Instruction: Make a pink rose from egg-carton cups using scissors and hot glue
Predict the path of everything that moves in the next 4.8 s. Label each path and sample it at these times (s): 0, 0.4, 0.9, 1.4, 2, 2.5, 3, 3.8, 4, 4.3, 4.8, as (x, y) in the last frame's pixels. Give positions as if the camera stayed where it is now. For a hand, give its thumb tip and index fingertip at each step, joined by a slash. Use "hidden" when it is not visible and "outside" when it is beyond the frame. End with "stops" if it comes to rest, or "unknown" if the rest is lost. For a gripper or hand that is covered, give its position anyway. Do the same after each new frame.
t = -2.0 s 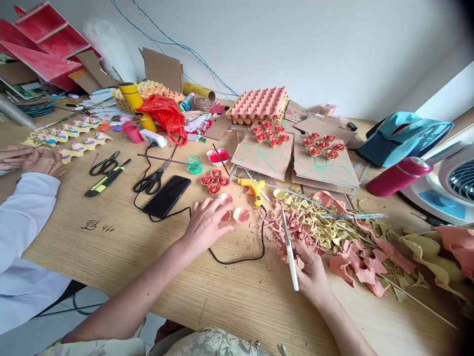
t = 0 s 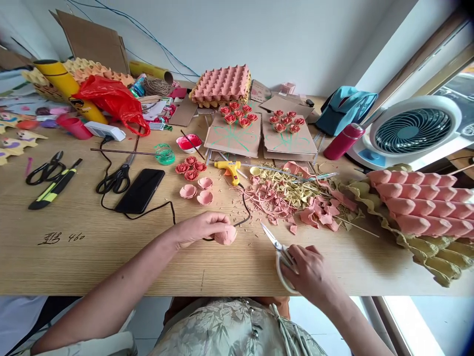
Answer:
white-handled scissors: (279, 250) (272, 241) (257, 224) (270, 228) (271, 202) (267, 207) (252, 176) (291, 176) (267, 191) (267, 192) (281, 190)
pink egg-carton cup: (226, 235) (221, 214) (218, 218) (222, 231) (234, 218) (234, 205) (239, 203) (244, 213) (245, 206) (245, 206) (257, 202)
left hand: (235, 229)/(226, 236) (221, 204)/(214, 217) (221, 208)/(214, 224) (230, 223)/(219, 233) (239, 214)/(230, 220) (233, 198)/(228, 209) (236, 196)/(232, 206) (243, 207)/(239, 214) (242, 202)/(239, 211) (239, 200)/(240, 209) (233, 189)/(238, 183)
right hand: (281, 261)/(290, 268) (268, 254)/(274, 257) (254, 234)/(259, 236) (274, 232)/(281, 235) (274, 211)/(284, 214) (265, 199)/(264, 224) (257, 191)/(256, 188) (285, 191)/(290, 190) (256, 207)/(262, 204) (250, 208)/(258, 204) (261, 201)/(269, 199)

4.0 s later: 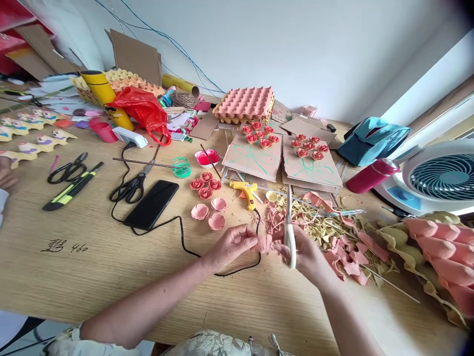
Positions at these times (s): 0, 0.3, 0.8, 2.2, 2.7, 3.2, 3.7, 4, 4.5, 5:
white-handled scissors: (289, 227) (289, 228) (306, 228) (307, 231) (313, 234) (317, 234) (318, 233) (314, 233) (307, 231) (300, 229)
pink egg-carton cup: (263, 243) (262, 241) (276, 237) (277, 238) (281, 241) (284, 240) (284, 241) (280, 243) (273, 243) (268, 233)
left hand: (262, 240)/(255, 247) (257, 235)/(256, 243) (248, 215)/(253, 207) (257, 225)/(260, 225) (214, 227)/(215, 229) (166, 202)/(146, 187) (166, 203)/(143, 188) (170, 201)/(158, 188) (285, 252)/(274, 247) (268, 230)/(256, 239)
right hand: (276, 246)/(282, 240) (269, 246)/(277, 240) (282, 239)/(289, 235) (284, 241)/(288, 236) (290, 242)/(294, 235) (293, 242)/(297, 235) (292, 243)/(296, 237) (289, 245)/(293, 240) (282, 248)/(288, 239) (278, 242)/(283, 235)

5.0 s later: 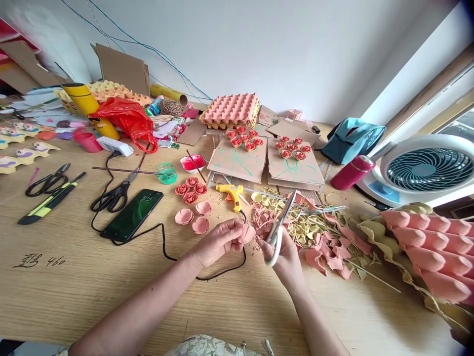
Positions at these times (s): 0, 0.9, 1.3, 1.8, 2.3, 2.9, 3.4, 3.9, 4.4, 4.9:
white-handled scissors: (279, 227) (266, 235) (254, 235) (253, 235) (252, 238) (252, 241) stops
pink egg-carton cup: (247, 233) (242, 236) (234, 225) (236, 227) (236, 230) (237, 231) (236, 231) stops
left hand: (246, 230)/(237, 241) (247, 236)/(242, 240) (238, 224)/(239, 224) (243, 230)/(240, 227) (246, 234)/(245, 233) (246, 235)/(245, 234) (246, 237)/(245, 236) stops
right hand: (257, 242)/(264, 235) (258, 246)/(266, 248) (257, 247)/(263, 247) (257, 247)/(261, 243) (253, 250)/(259, 244) (254, 254)/(261, 251) (254, 256)/(263, 258) (252, 260)/(265, 262) (253, 258)/(260, 256) (250, 260)/(263, 261)

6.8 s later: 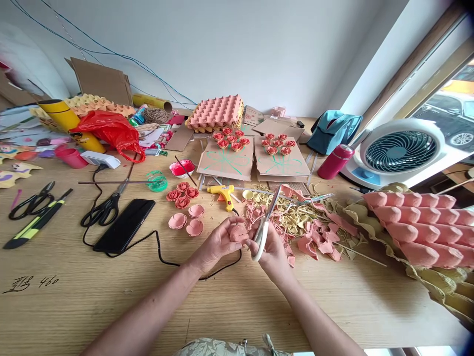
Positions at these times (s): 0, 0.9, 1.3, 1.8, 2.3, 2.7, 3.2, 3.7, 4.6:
white-handled scissors: (265, 223) (246, 239) (244, 240) (243, 240) (244, 242) (244, 244) (242, 247) (249, 241) (261, 231)
pink egg-carton cup: (238, 232) (223, 222) (224, 223) (225, 225) (224, 225) (223, 225) (222, 226) (222, 225) (232, 240)
left hand: (246, 244)/(244, 222) (230, 229)/(226, 209) (231, 231)/(229, 212) (234, 237)/(232, 217) (233, 237)/(231, 213) (230, 236)/(230, 207) (224, 236)/(228, 204) (226, 235)/(228, 206) (240, 246)/(236, 246)
right hand: (245, 242)/(253, 232) (242, 253)/(253, 253) (242, 255)/(253, 252) (240, 258)/(251, 253) (243, 259)/(256, 256) (242, 259)/(256, 259) (240, 262)/(254, 263) (246, 251)/(256, 259) (263, 241)/(268, 239)

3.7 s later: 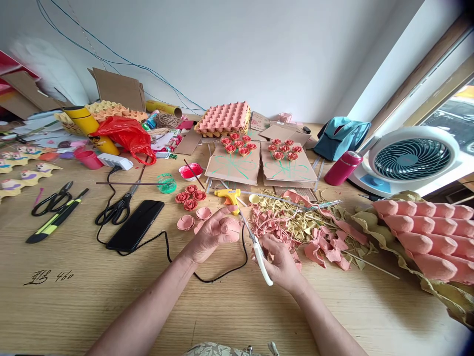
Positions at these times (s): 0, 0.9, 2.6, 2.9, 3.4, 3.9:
white-handled scissors: (256, 245) (267, 236) stops
pink egg-carton cup: (230, 227) (238, 244) (236, 250) stops
left hand: (234, 238)/(236, 210) (246, 250)/(242, 250) (118, 235)/(125, 216) (114, 234)/(119, 216) (114, 232)/(116, 211) (224, 246)/(228, 241)
right hand: (252, 255)/(262, 263) (269, 245)/(274, 244) (124, 236)/(136, 228) (123, 238)/(134, 231) (104, 263)/(123, 237) (267, 236)/(265, 234)

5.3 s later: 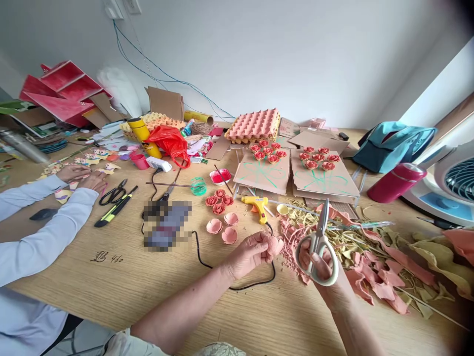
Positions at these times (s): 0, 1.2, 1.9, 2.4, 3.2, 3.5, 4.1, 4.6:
white-handled scissors: (320, 241) (297, 239) (303, 237) (301, 239) (300, 238) (293, 243) (305, 242) (303, 241)
pink egg-carton cup: (273, 246) (273, 254) (278, 247) (276, 249) (275, 250) (275, 263) (267, 299) (272, 296)
left hand: (271, 247)/(266, 251) (276, 253)/(270, 256) (270, 247)/(272, 252) (274, 256)/(275, 254) (274, 261)/(274, 256) (276, 259)/(269, 260) (276, 253)/(269, 255) (268, 334)/(272, 315)
right hand: (309, 252)/(301, 248) (281, 263)/(286, 243) (290, 252)/(290, 240) (286, 254)/(287, 241) (284, 258)/(286, 242) (280, 270)/(282, 250) (289, 257)/(297, 254) (292, 255)/(297, 255)

